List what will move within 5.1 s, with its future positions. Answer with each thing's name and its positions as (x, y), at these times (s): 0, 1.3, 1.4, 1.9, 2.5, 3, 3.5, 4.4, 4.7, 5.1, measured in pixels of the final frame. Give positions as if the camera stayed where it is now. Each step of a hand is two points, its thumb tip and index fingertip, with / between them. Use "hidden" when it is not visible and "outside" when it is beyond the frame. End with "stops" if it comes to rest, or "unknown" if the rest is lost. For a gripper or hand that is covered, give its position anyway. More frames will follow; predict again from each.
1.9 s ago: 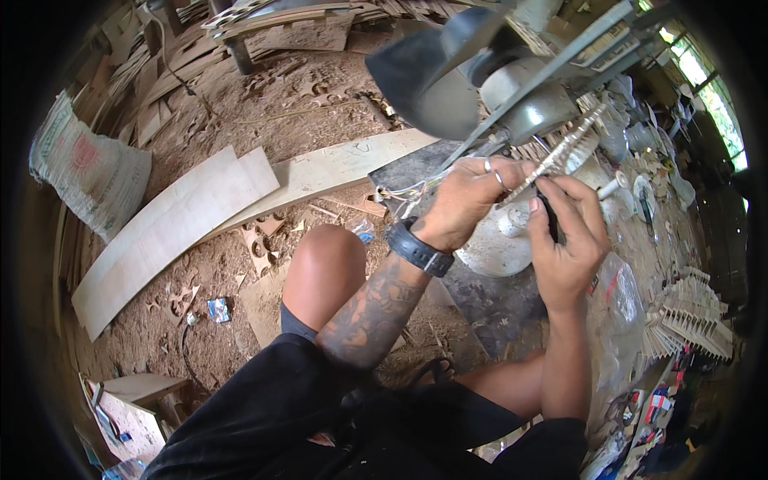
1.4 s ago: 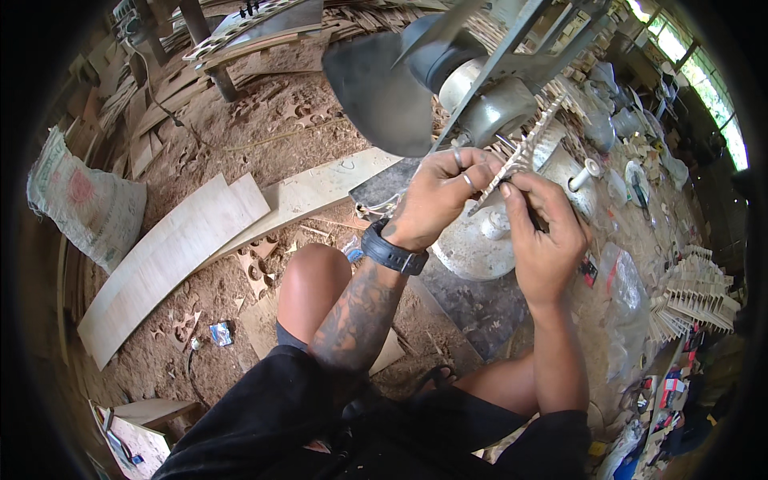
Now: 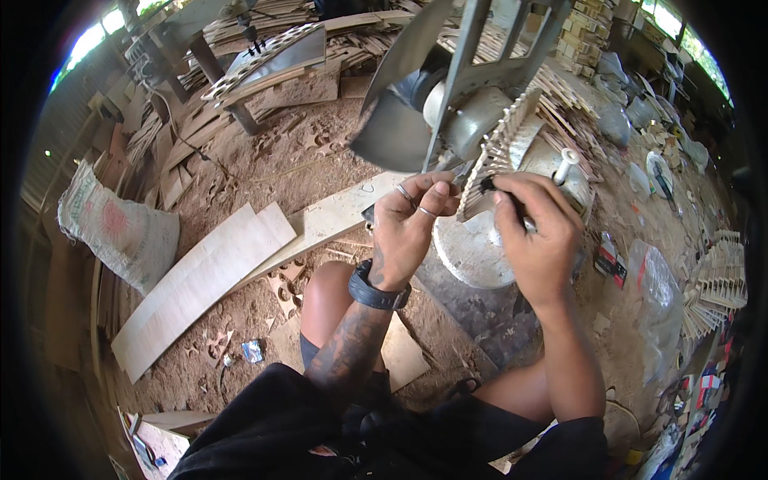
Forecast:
black rubber strip: (490, 185) (458, 234) (464, 244) (367, 300) (408, 323) (413, 359) (415, 348) (347, 328) stops
wrapped coil of wire: hidden hidden hidden hidden (621, 463) (621, 463) (621, 463) (621, 463) (621, 463) outside
left hand: (445, 188)/(452, 177) (458, 241)/(464, 251) (455, 241)/(460, 251) (410, 290)/(414, 283) (492, 366)/(492, 326) (240, 339)/(234, 341) outside (275, 370)/(288, 348) (347, 419)/(358, 401) (433, 420)/(433, 410)
right hand: (502, 195)/(500, 176) (475, 248)/(473, 238) (474, 250)/(471, 238) (450, 321)/(460, 329) (530, 361)/(529, 369) (517, 406)/(527, 407) (389, 356)/(390, 336) (601, 466)/(594, 454) outside (463, 453)/(477, 451)

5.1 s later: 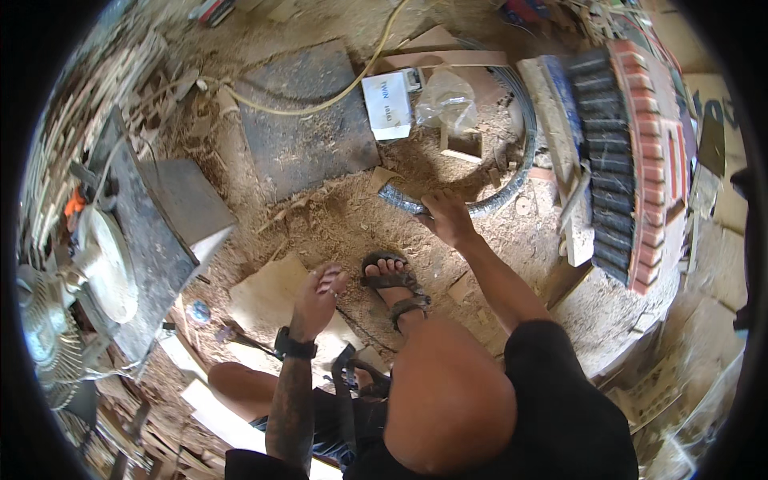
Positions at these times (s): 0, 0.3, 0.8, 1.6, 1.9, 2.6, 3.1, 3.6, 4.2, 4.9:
wrapped coil of wire: (486, 204) (428, 232) (387, 251) (231, 359) stops
thin piece of metal wire: hidden hidden hidden hidden hidden hidden (160, 392) (64, 400) (49, 367) (49, 360)
left hand: (342, 278)/(337, 267) (319, 242)/(338, 227) (286, 236)/(283, 243) (386, 246)/(373, 223) (350, 287)/(341, 266) (188, 277)/(129, 227) (172, 416)/(157, 409) unknown
right hand: (418, 217)/(420, 198) (360, 236)/(368, 223) (518, 143)/(524, 142) (430, 201)/(437, 200) (456, 52)/(450, 44) (240, 59)/(213, 58) (163, 377)/(152, 370) (50, 362)/(47, 349) (53, 358)/(53, 346) (60, 356)/(48, 341)

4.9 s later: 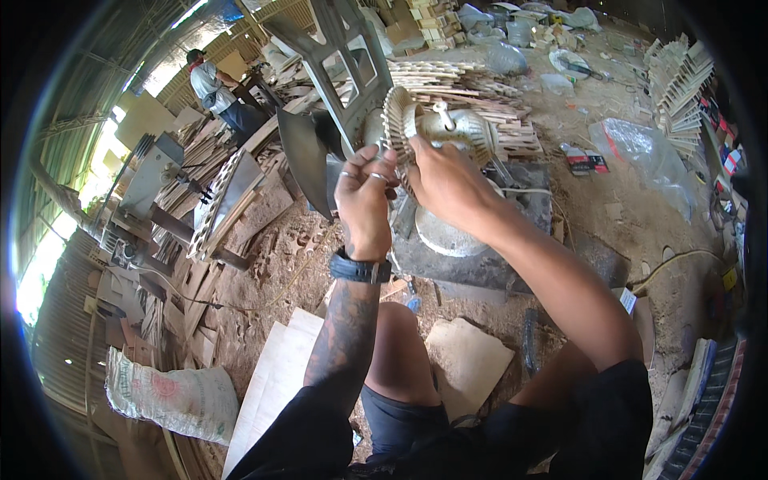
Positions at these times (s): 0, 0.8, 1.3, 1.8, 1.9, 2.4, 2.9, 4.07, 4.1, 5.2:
fan blade and motor on metal frame: (342, 126) (345, 131) (347, 125) (347, 128) (347, 130) (344, 134) (347, 127) (351, 145) (349, 143) (345, 141)
thin piece of metal wire: (401, 154) (413, 195) (392, 180) (404, 168) (401, 169) (443, 193) (451, 192) (434, 182) (428, 181) (417, 138)
left hand: (383, 152)/(379, 151) (371, 164)/(340, 146) (364, 161)/(348, 154) (368, 160)/(347, 145) (367, 161)/(347, 142) (348, 165)/(346, 138) (360, 166)/(349, 145) (352, 147)/(349, 138) (353, 147)/(347, 136) (357, 155)/(356, 163)
right hand: (417, 172)/(418, 155) (425, 193)/(432, 213) (417, 178)/(417, 198) (426, 169)/(426, 190) (421, 170)/(422, 190) (422, 171)/(423, 187) (432, 170)/(434, 189) (423, 181)/(444, 187) (424, 178)/(443, 183) (436, 133)/(444, 147)

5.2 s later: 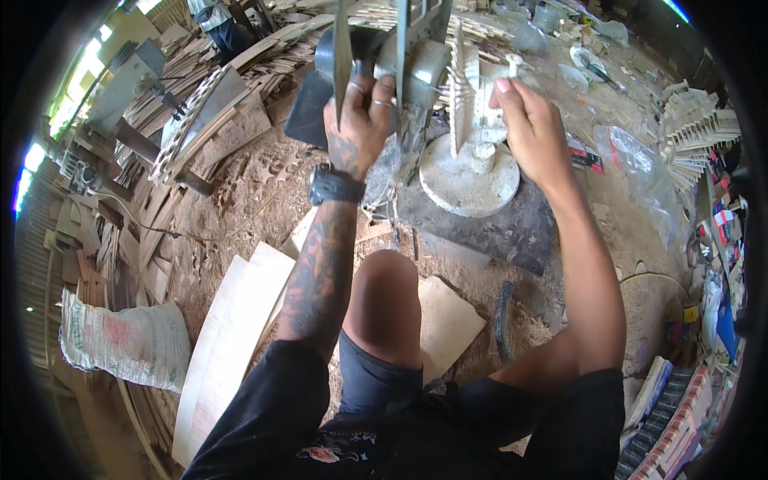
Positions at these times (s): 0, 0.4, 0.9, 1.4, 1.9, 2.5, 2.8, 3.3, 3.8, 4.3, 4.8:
thin piece of metal wire: (468, 82) (444, 92) (467, 79) (456, 79) (435, 95) (410, 98) (415, 152) (419, 114) (414, 119) (422, 112) (436, 100)
left hand: (389, 80)/(381, 90) (401, 82)/(387, 104) (415, 79)/(401, 108) (413, 78)/(399, 111) (421, 86)/(414, 112) (429, 129)/(412, 106) (387, 117)/(405, 102) (417, 135)/(407, 120) (388, 138)/(400, 147) (382, 124)/(392, 144) (408, 135)/(409, 148)
right hand: (500, 83)/(495, 101) (464, 92)/(473, 114) (493, 72)/(499, 83) (480, 77)/(491, 85) (435, 105)/(448, 113) (396, 108)/(410, 119) (412, 95)/(422, 127) (397, 122)/(406, 133) (390, 126)/(389, 118) (413, 109)/(401, 117) (420, 95)/(406, 99)

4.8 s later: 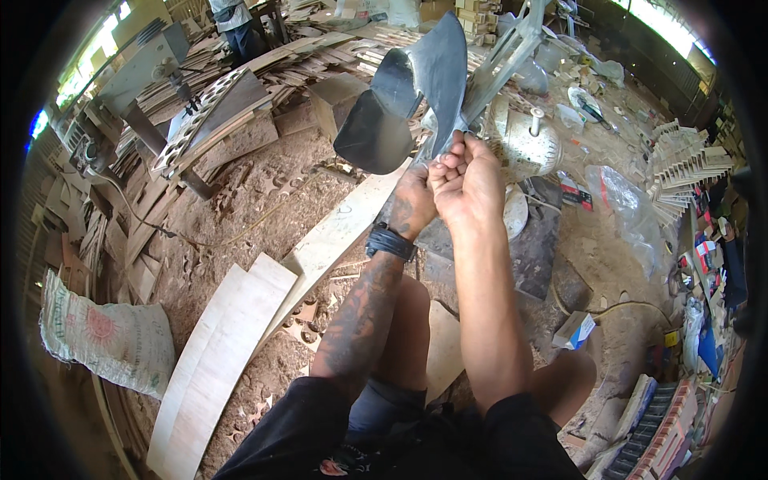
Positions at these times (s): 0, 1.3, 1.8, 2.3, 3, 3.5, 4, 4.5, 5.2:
fan blade and motor on metal frame: (438, 96) (439, 98) (437, 95) (437, 94) (444, 103) (436, 99) (418, 111) (441, 109) (448, 92)
thin piece of metal wire: (460, 134) (472, 181) (488, 152) (473, 120) (494, 122) (510, 124) stops
left hand: (444, 166)/(440, 178) (459, 136)/(456, 141) (454, 146)/(458, 153) (467, 152)/(463, 156) (445, 187)/(424, 168) (440, 175)/(435, 171) (440, 222)/(422, 190) (407, 219)/(398, 200) (363, 220)/(349, 215)
right hand: (467, 133)/(457, 135) (474, 190)/(461, 201) (502, 162)/(513, 187) (466, 94)/(490, 102) (520, 2)/(562, 5) outside unknown

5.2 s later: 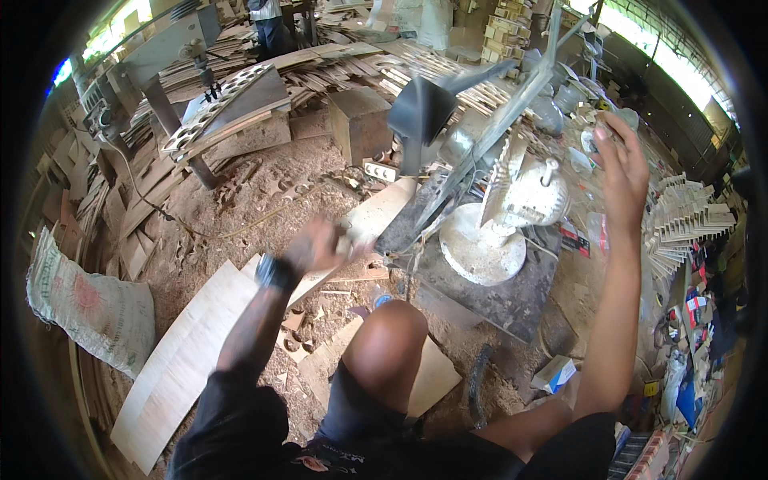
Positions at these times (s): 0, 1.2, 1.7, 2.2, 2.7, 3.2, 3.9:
left hand: (364, 243)/(350, 235) (435, 261)/(410, 216) (442, 265)/(431, 229) (400, 249)/(392, 228) (356, 192)/(353, 178) (319, 181)/(326, 180) outside
right hand: (599, 128)/(603, 116) (552, 34)/(551, 30) unknown

